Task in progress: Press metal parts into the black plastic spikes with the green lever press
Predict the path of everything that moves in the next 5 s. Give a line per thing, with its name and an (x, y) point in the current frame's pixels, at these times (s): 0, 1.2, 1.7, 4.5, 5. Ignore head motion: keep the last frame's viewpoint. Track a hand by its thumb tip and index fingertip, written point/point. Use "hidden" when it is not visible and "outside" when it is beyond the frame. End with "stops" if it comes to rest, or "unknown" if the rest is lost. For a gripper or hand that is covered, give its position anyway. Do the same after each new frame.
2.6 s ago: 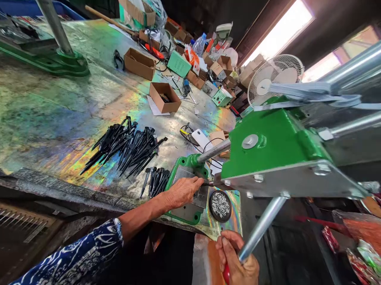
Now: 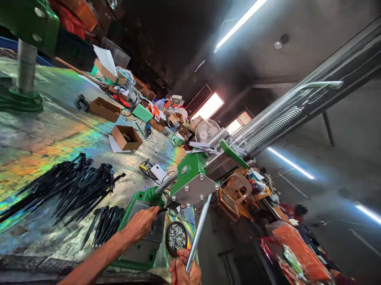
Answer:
steel press lever with red knob: (197, 239) (204, 242) (201, 241) (221, 229) (224, 243)
left hand: (152, 218)/(160, 214) (154, 218)/(161, 214) (153, 218)/(160, 216) (94, 215)/(97, 212) (101, 212)/(99, 210)

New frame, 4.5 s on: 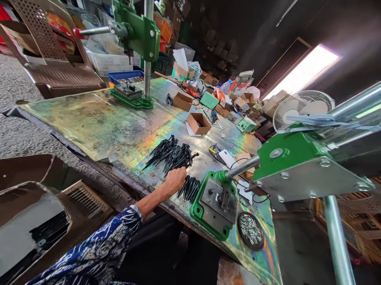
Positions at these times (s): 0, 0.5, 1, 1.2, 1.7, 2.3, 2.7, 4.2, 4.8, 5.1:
steel press lever with red knob: (339, 249) (355, 272) outside stops
black plastic spike: hidden hidden hidden (184, 175) (189, 194) (201, 204) (212, 214) (207, 211) (202, 204) (217, 196)
small silver metal pin: hidden hidden hidden hidden hidden hidden (253, 239) (218, 221) (215, 216) hidden

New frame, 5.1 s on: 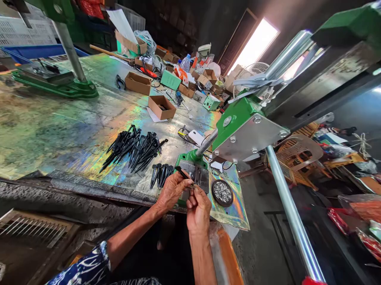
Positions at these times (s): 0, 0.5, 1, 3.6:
steel press lever with red knob: (294, 218) (294, 218) (294, 218) (264, 205)
black plastic spike: (186, 177) (192, 165) (195, 165) (208, 167)
left hand: (193, 180)/(191, 180) (195, 170)/(194, 170) (196, 170)/(197, 170) (199, 175)/(203, 171)
right hand: (195, 188)/(194, 188) (202, 189)/(202, 185) (261, 222)/(255, 211) (239, 221)/(236, 219)

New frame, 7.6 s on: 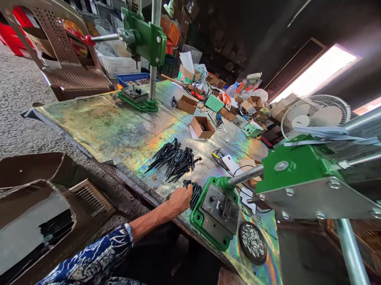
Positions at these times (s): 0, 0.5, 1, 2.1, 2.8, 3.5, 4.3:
black plastic spike: hidden hidden hidden (182, 187) (195, 205) (213, 218) (228, 223)
small silver metal pin: hidden hidden hidden hidden hidden (257, 248) (240, 236)
left hand: (188, 198)/(190, 190) (178, 182)/(179, 181) (174, 179)/(173, 178) (185, 190)/(177, 195) (200, 210)/(197, 212) (222, 227)/(215, 223) (238, 233)/(232, 228)

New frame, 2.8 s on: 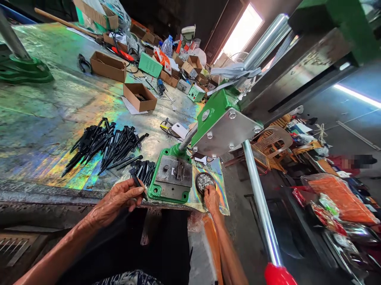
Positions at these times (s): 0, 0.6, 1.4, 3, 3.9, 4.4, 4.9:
steel press lever with red knob: (263, 207) (263, 207) (263, 207) (263, 207) (262, 206) (249, 202) (236, 198)
black plastic spike: (140, 186) (162, 188) (174, 185) (172, 174) (178, 160) (184, 160) (188, 163)
small silver metal pin: hidden (209, 189) (187, 191) (179, 180) hidden hidden hidden
left hand: (146, 188)/(146, 190) (170, 192)/(166, 191) (182, 190)/(179, 188) (177, 177)/(177, 178) (179, 166)/(181, 166) (180, 169)/(181, 169) (178, 172)/(183, 170)
right hand: (203, 186)/(204, 188) (209, 184)/(208, 187) (191, 193)/(189, 197) (179, 181)/(181, 180) (269, 240)/(260, 215) unknown

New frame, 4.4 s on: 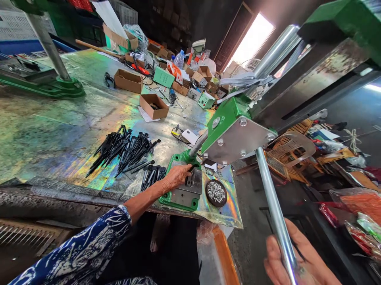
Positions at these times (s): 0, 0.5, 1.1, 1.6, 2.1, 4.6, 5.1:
steel press lever with red knob: (265, 214) (252, 209) (242, 203) (238, 197) (238, 199) hidden (278, 205)
black plastic spike: (194, 166) (198, 169) (198, 171) (198, 170) (198, 170) (153, 174) hidden
left hand: (190, 174)/(191, 175) (188, 178)/(194, 176) (190, 177)/(193, 175) (188, 177)/(193, 175) (188, 177)/(192, 175) (154, 183)/(154, 179) (136, 172)/(139, 169)

